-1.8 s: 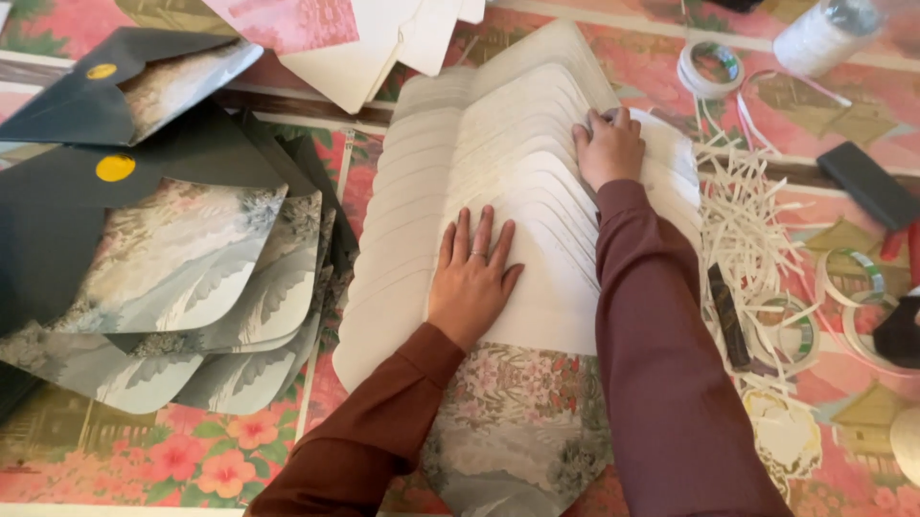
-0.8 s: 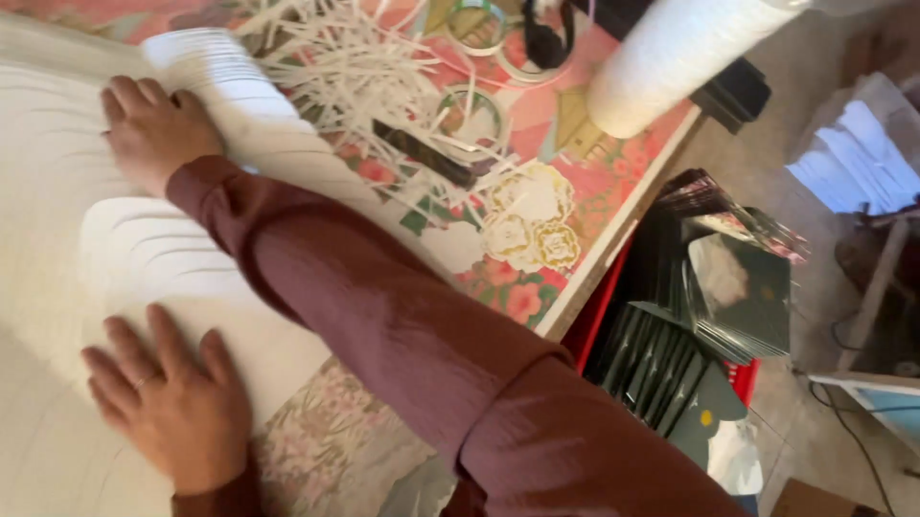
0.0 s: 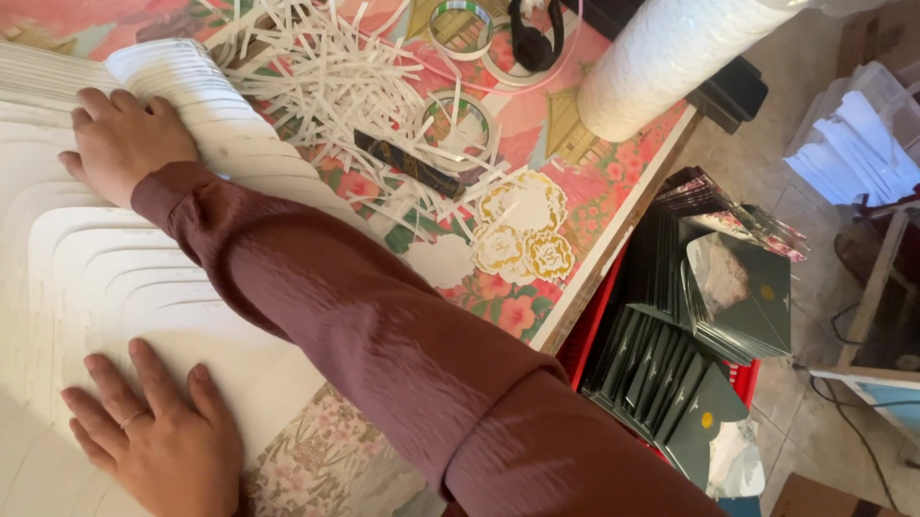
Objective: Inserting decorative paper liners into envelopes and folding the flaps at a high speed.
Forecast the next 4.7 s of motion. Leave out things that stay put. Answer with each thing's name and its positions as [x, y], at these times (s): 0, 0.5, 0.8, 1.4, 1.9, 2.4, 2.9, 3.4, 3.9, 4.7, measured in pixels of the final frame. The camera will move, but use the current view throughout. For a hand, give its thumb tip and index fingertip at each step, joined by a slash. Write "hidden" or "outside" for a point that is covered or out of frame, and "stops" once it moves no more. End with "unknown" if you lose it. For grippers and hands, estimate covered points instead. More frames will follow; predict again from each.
left hand: [194, 365]/[133, 346] [194, 370]/[131, 351] [194, 368]/[132, 350] [199, 382]/[133, 361] [193, 397]/[116, 383] [189, 402]/[113, 388] [196, 401]/[121, 385] [207, 399]/[136, 383] [210, 400]/[141, 382] [216, 404]/[145, 389]
right hand: [64, 158]/[88, 131] [47, 125]/[48, 108] [16, 90]/[65, 115] [53, 118]/[66, 123] [44, 175]/[21, 133] [74, 182]/[71, 139] [79, 167]/[88, 133] [103, 161]/[107, 126] [99, 158]/[98, 110] [105, 134]/[119, 99]

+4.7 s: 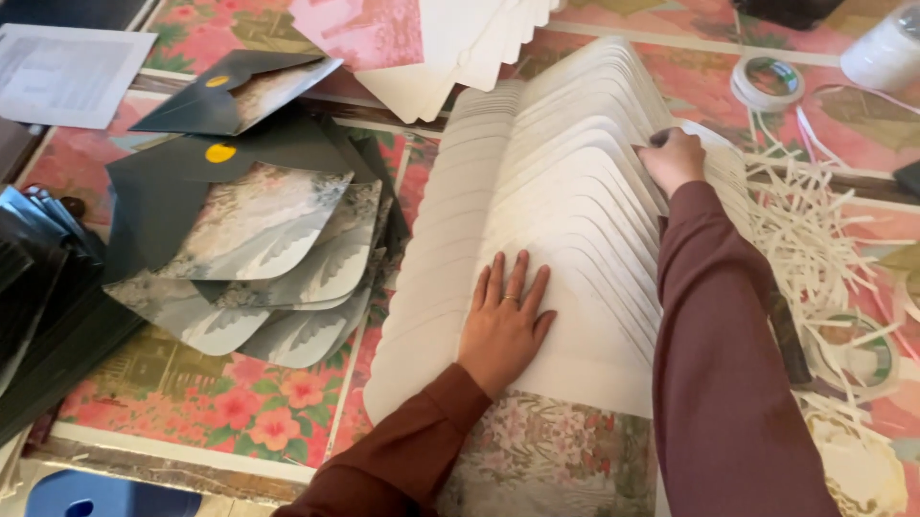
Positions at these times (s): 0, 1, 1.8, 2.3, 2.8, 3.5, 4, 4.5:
black utility knife: [788, 336] [788, 336] [788, 336] [788, 336] [770, 316] [538, 352] [532, 293] [526, 241]
bunch of white tape backing strips: hidden hidden hidden hidden hidden hidden [540, 254] [501, 247]
left hand: [556, 312]/[548, 268] [554, 320]/[543, 276] [555, 324]/[544, 278] [559, 326]/[553, 283] [559, 355]/[564, 348] [574, 436]/[574, 413] [569, 444]/[581, 394] [571, 446]/[583, 389]
right hand: [633, 148]/[656, 139] [591, 174]/[628, 156] [635, 187]/[645, 187] [668, 199]/[671, 196] [769, 325]/[794, 330] [534, 361]/[530, 316] [571, 244]/[562, 214] [516, 250]/[504, 220]

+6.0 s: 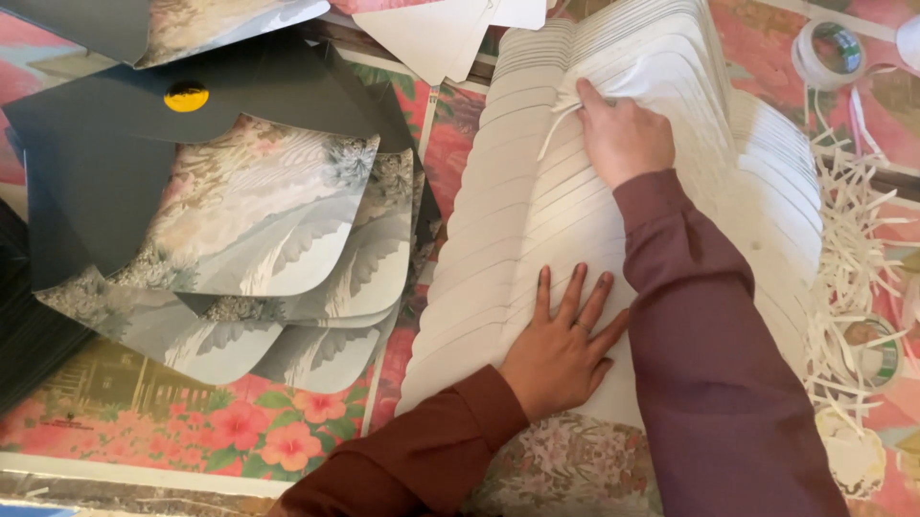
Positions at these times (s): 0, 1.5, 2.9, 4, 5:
black utility knife: hidden [697, 248] [847, 363] [700, 278] hidden
bunch of white tape backing strips: [568, 108] [706, 237] [854, 339] hidden hidden
bunch of white tape backing strips: hidden hidden hidden [691, 261] [871, 235]
right hand: [583, 114]/[583, 84] [676, 240]/[700, 213] [840, 346]/[894, 355] [691, 285]/[713, 252] [819, 273]/[847, 273]

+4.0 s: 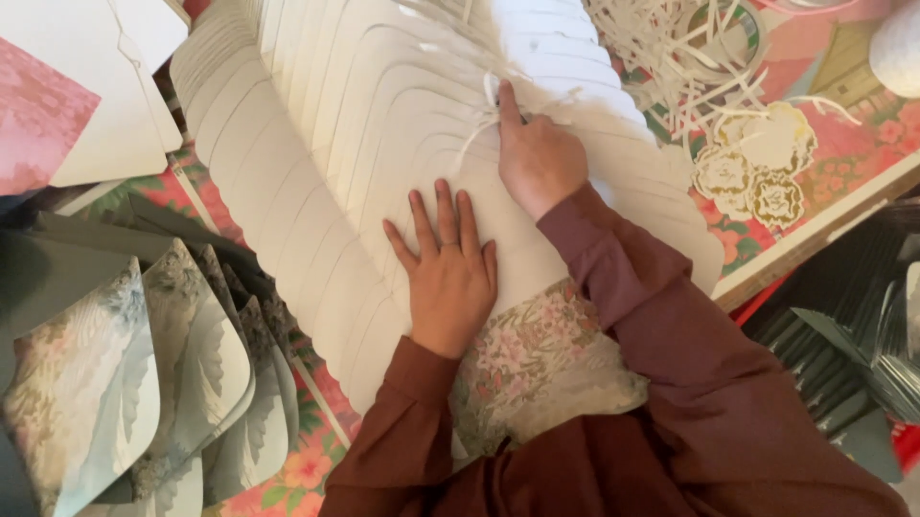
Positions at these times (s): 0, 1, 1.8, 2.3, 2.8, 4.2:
black utility knife: [517, 115] hidden hidden outside outside outside
bunch of white tape backing strips: [496, 109] outside hidden hidden hidden hidden
left hand: [491, 239]/[463, 191] [490, 242]/[463, 190] [490, 244]/[459, 193] [491, 244]/[459, 194] [487, 240]/[454, 189] [491, 251]/[480, 203]
right hand: [512, 130]/[507, 84] [613, 15]/outside outside outside outside outside

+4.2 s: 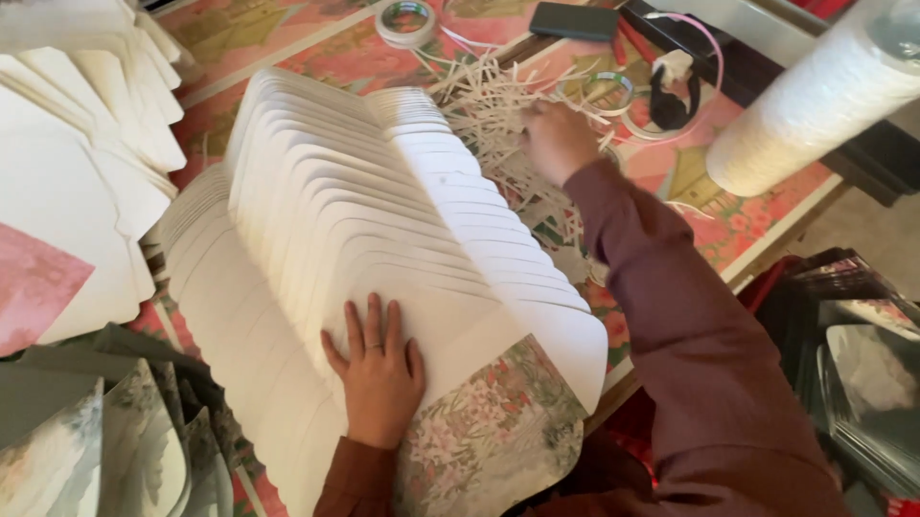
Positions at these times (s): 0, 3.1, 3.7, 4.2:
black utility knife: [526, 135] [266, 396] stops
dark green envelope with floral liner and gold seal: [460, 381] [466, 427] [474, 451] [477, 433]
right hand: [518, 144]/[523, 131] [542, 383]/[531, 357] [546, 384]/[534, 370] [538, 383]/[530, 376]

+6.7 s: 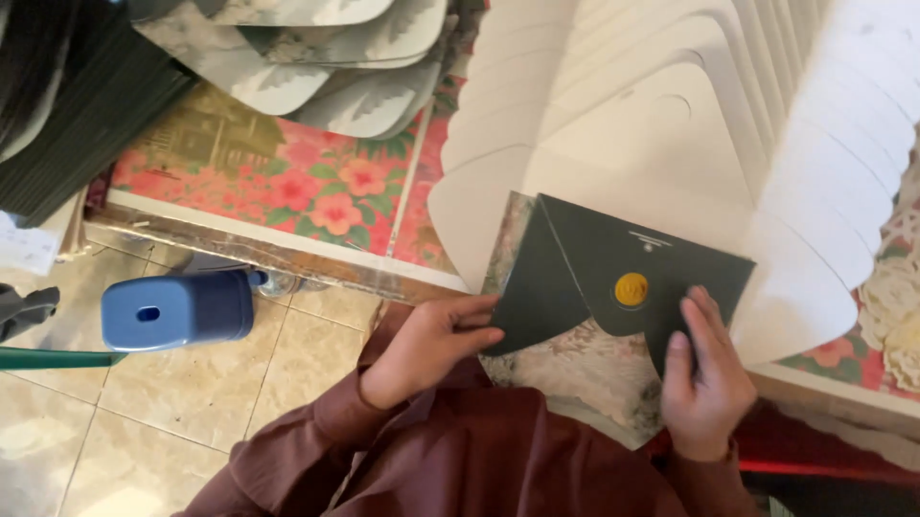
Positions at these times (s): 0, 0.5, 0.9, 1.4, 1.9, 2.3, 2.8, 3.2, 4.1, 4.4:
dark green envelope with floral liner and gold seal: [621, 302] [512, 205] [428, 129] [325, 38] stops
dark green envelope with floral liner and gold seal: [625, 208] [364, 273] [374, 240] [591, 264] [603, 265] [595, 273] [570, 268] [593, 274] [585, 292] [578, 295]
right hand: [681, 331]/[688, 305] [512, 360]/[473, 345] [468, 375]/[447, 362] [719, 292]/[734, 252] [731, 300]/[720, 258] [706, 298]/[736, 257] [700, 299]/[707, 275] [694, 300]/[696, 284] [673, 276]/[668, 258] [670, 275]/[651, 249]

